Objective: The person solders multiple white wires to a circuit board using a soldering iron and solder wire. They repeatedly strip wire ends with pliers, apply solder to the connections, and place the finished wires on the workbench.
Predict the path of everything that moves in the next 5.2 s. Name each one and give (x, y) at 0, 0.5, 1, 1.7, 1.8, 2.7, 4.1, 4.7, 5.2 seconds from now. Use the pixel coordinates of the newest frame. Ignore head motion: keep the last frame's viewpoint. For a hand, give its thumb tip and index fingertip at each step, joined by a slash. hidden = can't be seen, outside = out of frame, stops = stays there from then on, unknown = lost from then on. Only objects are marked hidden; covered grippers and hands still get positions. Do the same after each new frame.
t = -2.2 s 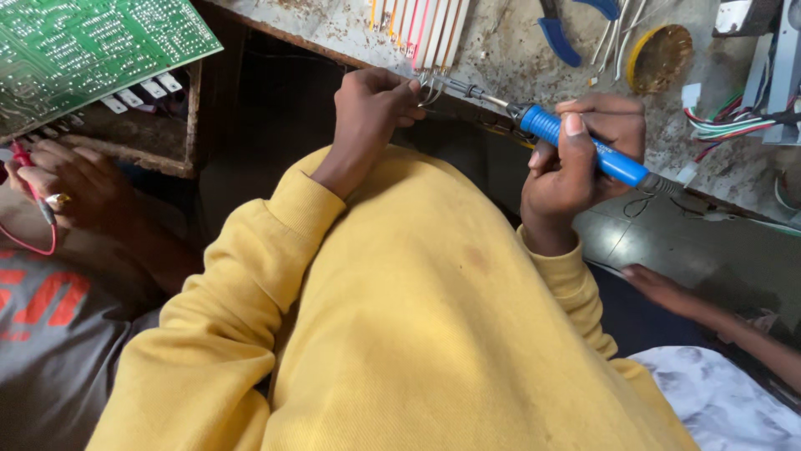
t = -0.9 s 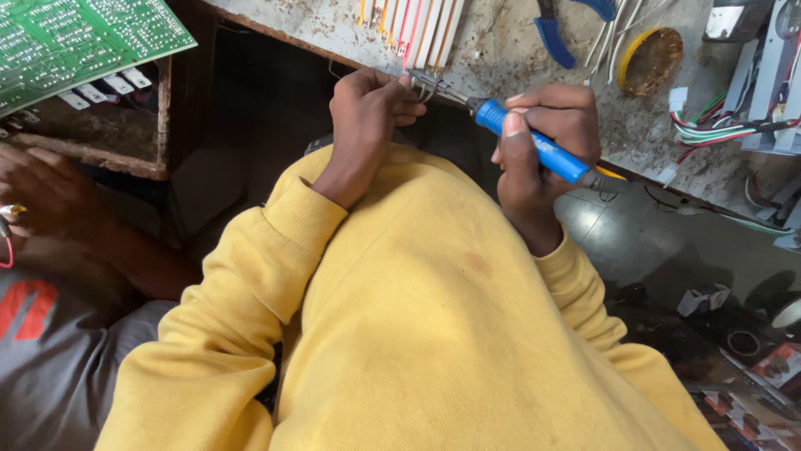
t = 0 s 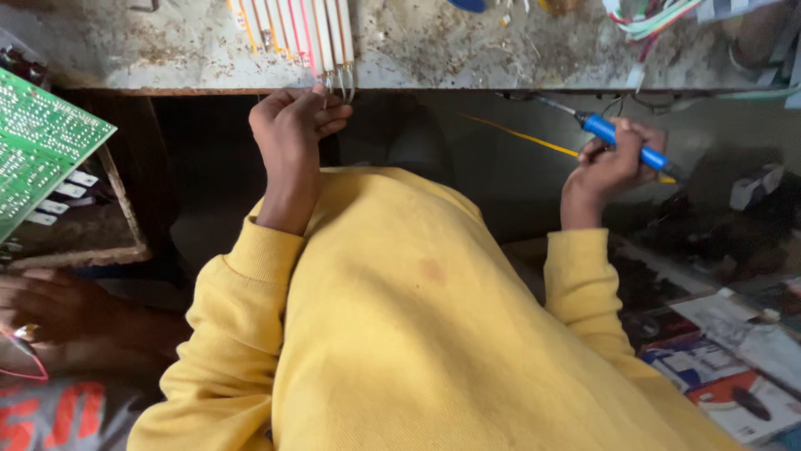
blue soldering iron: (606, 130) (583, 123) (570, 113) (562, 119) (562, 119) (562, 123) hidden hidden hidden
pink and white LED strip: (309, 35) (309, 35) (309, 35) (309, 35) (309, 35) (308, 30) (324, 36) (319, 22) (307, 7)
short white wire: (320, 85) (324, 103) (312, 116) (295, 134) (299, 127) (317, 121) (296, 98) (276, 59) (289, 30)
left hand: (314, 84)/(325, 101) (332, 91)/(311, 79) (316, 73)/(318, 69) (316, 56)/(319, 53) (319, 51)/(322, 49) (310, 37)/(312, 40) (283, 51)/(291, 44) (276, 53)/(283, 43) (275, 59)/(270, 34)
right hand: (627, 127)/(628, 127) (600, 112)/(598, 115) (583, 104)/(584, 104) (582, 113)/(581, 110) (580, 114)/(579, 112) (578, 117)/(575, 114) (320, 30)/(310, 17) (330, 38)/(321, 17) (331, 27)/(337, 15)

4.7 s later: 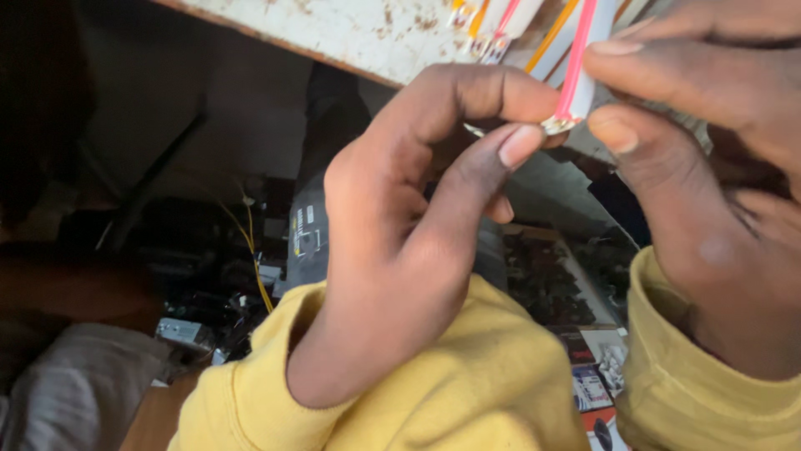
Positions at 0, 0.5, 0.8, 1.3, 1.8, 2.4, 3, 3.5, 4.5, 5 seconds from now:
blue soldering iron: hidden hidden hidden hidden (735, 234) (666, 161) outside outside outside outside
pink and white LED strip: (586, 53) (615, 39) (574, 52) (556, 52) outside stops
short white wire: (507, 135) (598, 115) (556, 151) (515, 140) (501, 105) (491, 151) (477, 97) (459, 84) (479, 89) (466, 79)
left hand: (521, 129)/(542, 109) (499, 125)/(536, 85) (507, 128)/(557, 91) (505, 156)/(522, 120) (471, 117)/(480, 110) (511, 124)/(481, 127) (471, 99)/(465, 98) (453, 94)/(450, 91) (472, 97)/(467, 90) (466, 86)/(454, 91)
right hand: (615, 123)/(627, 74) (660, 134)/(657, 85) (636, 133)/(610, 100) (620, 114)/(614, 73) (655, 203)/(630, 192) (674, 174)/(666, 167) outside outside outside outside

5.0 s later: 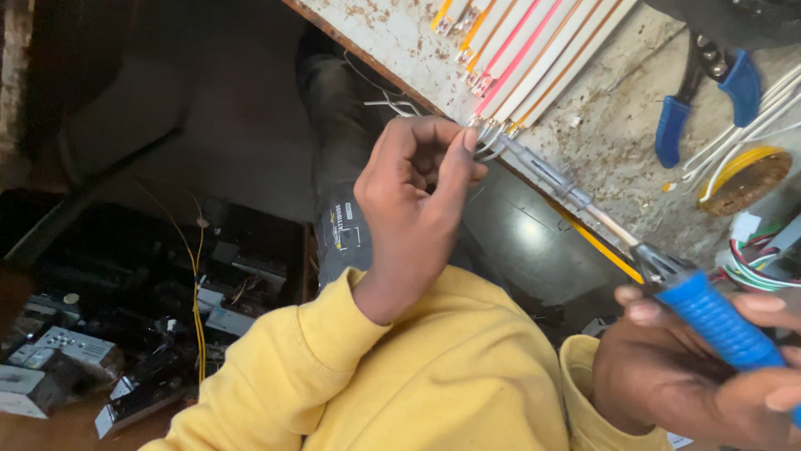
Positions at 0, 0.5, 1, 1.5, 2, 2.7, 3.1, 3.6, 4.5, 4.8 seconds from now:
blue soldering iron: (691, 298) (650, 275) (661, 296) (689, 331) (691, 366) (615, 282) (639, 293) stops
blue-handled pliers: (705, 88) (705, 88) (705, 88) (705, 88) (705, 88) (705, 88) (705, 88) (723, 46) (610, 317) (653, 296)
short white wire: (468, 130) (472, 121) (472, 121) (491, 139) (507, 172) (526, 212) (531, 219) (520, 170) (599, 259) (599, 259)
left hand: (468, 135)/(458, 138) (472, 130)/(461, 135) (472, 130)/(461, 135) (481, 134)/(470, 142) (528, 161)/(527, 162) (494, 156)/(479, 156) (504, 154)/(493, 157) (493, 129)/(480, 125) (730, 176)/(712, 162) outside
right hand: (775, 380)/(752, 316) (656, 333)/(767, 336) (659, 318)/(735, 391) (710, 401)/(771, 407) (706, 369)/(702, 363) (625, 284)/(624, 276) (616, 294)/(603, 292) (760, 151)/outside (676, 368)/(667, 348) (763, 381)/(752, 359)

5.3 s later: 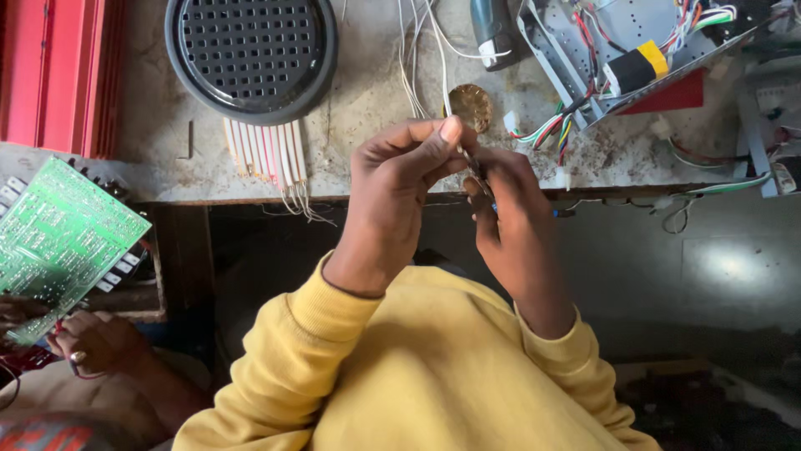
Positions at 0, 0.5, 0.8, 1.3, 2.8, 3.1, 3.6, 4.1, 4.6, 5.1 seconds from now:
blue-handled pliers: (481, 179) (459, 172) (458, 172) (458, 173) (489, 158) (483, 164) (484, 169) (486, 177) (515, 204) (523, 177)
short white wire: (443, 69) (374, 76) (359, 79) (355, 83) (389, 85) (388, 110) (432, 165) (453, 164) (459, 192) (393, 172)
left hand: (447, 127)/(462, 133) (419, 139)/(435, 141) (417, 141)/(434, 143) (415, 142)/(432, 141) (416, 156)/(385, 131) (428, 184)/(407, 136) (432, 191)/(436, 162) (450, 186)/(451, 167) (484, 210)/(468, 192) (442, 167)/(421, 210)
right hand: (480, 191)/(474, 149) (456, 181)/(453, 155) (446, 182)/(443, 155) (450, 184)/(448, 160) (449, 160)/(451, 144) (456, 143)/(460, 144) (470, 155)/(466, 130) (494, 170)/(479, 130) (494, 185)/(492, 167) (482, 166)/(482, 161)

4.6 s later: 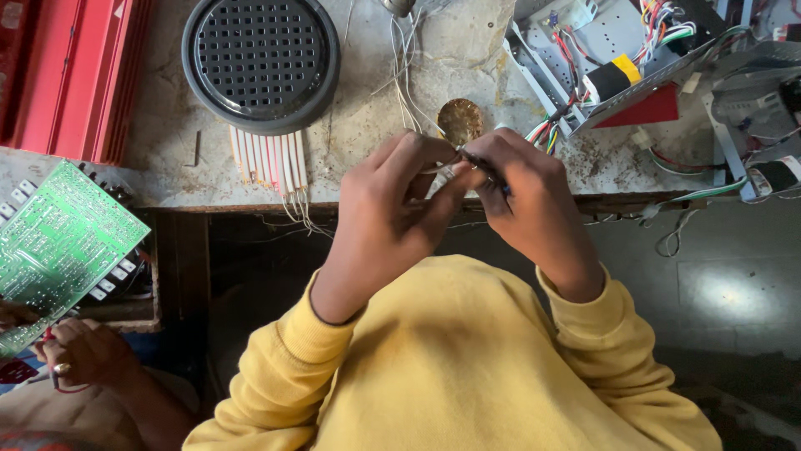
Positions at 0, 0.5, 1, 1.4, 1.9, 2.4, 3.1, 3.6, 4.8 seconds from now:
blue-handled pliers: (488, 170) (494, 140) (455, 157) (455, 162) (440, 173) (375, 145) (398, 147) stops
round yellow flux tin: (461, 120) (461, 120) (461, 120) (461, 120) (461, 120) (461, 120) (462, 121) (455, 144) (461, 136)
short white wire: (441, 167) (382, 148) (407, 142) (406, 143) (384, 182) (327, 157) (358, 180) (438, 215) (428, 172)
left hand: (464, 183)/(448, 166) (425, 144)/(407, 180) (407, 156)/(410, 148) (412, 160)/(412, 154) (418, 177)/(386, 180) (352, 172)/(330, 162) (368, 181)/(359, 170) (428, 152)/(436, 153) (429, 178)/(431, 173)
right hand: (475, 170)/(471, 151) (463, 150)/(462, 145) (442, 164)/(435, 131) (442, 168)/(431, 131) (421, 174)/(415, 159) (376, 165)/(382, 137) (455, 146)/(493, 97) (452, 170)/(476, 116) (445, 160)/(491, 114)

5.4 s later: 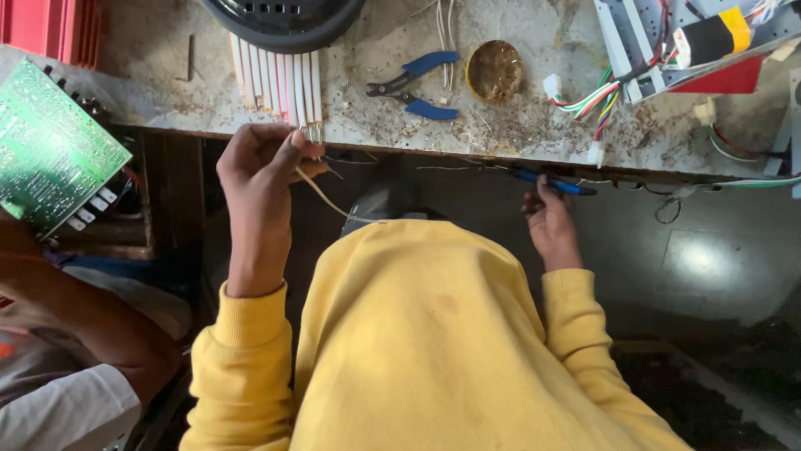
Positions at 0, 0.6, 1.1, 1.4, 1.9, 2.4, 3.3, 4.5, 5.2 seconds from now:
blue soldering iron: (541, 180) (584, 108) (427, 42) (418, 50) (403, 59) (410, 57) (333, 61) (280, 69) (278, 76)
short white wire: (323, 197) (277, 125) (221, 157) (245, 158) (269, 133) (265, 133) (266, 124) (262, 117) (263, 117)
left hand: (297, 132)/(295, 135) (263, 109)/(258, 116) (222, 158)/(221, 163) (240, 151)/(237, 156) (267, 128)/(267, 132) (263, 131)/(265, 137) (265, 115)/(263, 120) stops
right hand: (543, 179)/(541, 180) (645, 99)/(638, 96) (489, 31)/(488, 37) (479, 37)/(482, 41) (468, 42)/(461, 50) (471, 38)/(471, 47) (343, 35)/(368, 52) (268, 45)/(306, 38) (264, 59)/(296, 42)

